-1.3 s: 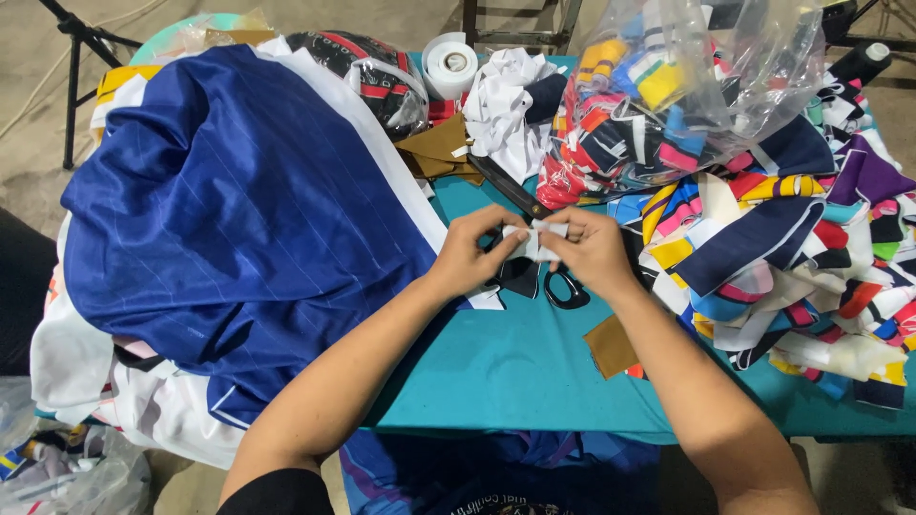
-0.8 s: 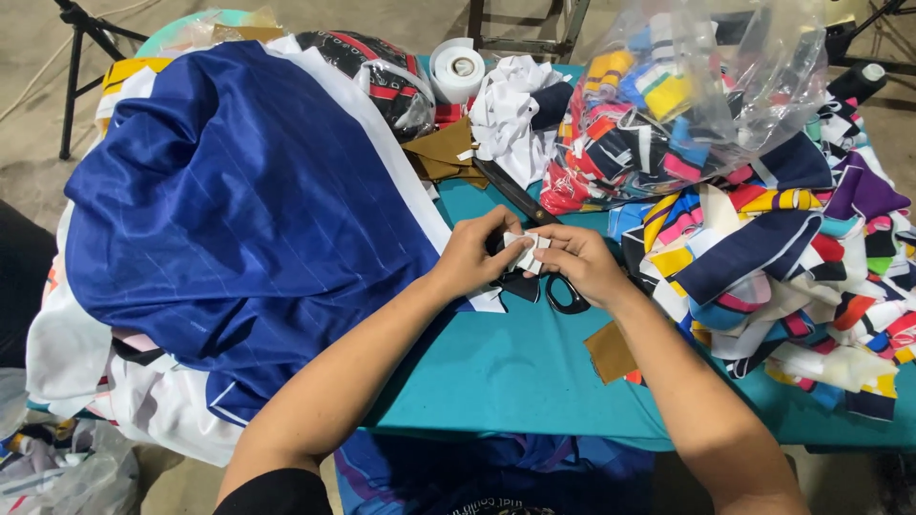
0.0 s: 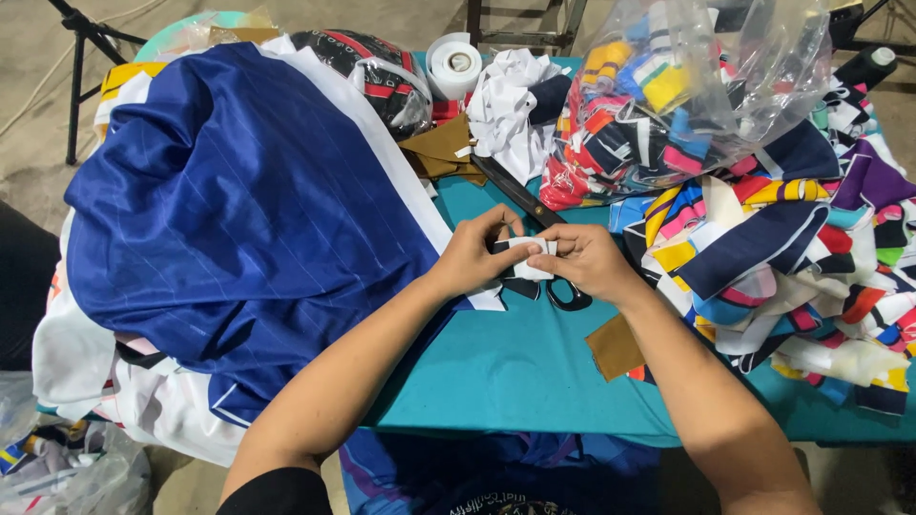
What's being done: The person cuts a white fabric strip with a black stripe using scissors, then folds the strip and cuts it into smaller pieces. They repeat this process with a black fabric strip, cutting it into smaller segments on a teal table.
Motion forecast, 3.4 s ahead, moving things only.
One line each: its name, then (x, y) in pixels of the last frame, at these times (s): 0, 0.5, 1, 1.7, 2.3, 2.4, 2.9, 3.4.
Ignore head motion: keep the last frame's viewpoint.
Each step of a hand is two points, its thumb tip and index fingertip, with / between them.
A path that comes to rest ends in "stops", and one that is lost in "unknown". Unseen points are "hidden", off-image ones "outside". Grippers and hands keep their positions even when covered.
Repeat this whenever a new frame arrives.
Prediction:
black and white fabric strip: (527, 266) (528, 264) (528, 262) (572, 277) (546, 231) (534, 232) (527, 228) (569, 248)
left hand: (530, 249)/(519, 236) (532, 244)/(522, 239) (529, 243)/(521, 248) (516, 309)/(519, 308) (440, 207)/(460, 185) (429, 204)/(446, 180) (426, 204)/(438, 184) (487, 243)/(492, 231)
right hand: (528, 262)/(524, 244) (532, 261)/(532, 253) (537, 256)/(537, 253) (637, 257)/(631, 254) (640, 237)/(638, 230) (623, 243)/(621, 236) (624, 248)/(616, 244) (663, 234)/(658, 226)

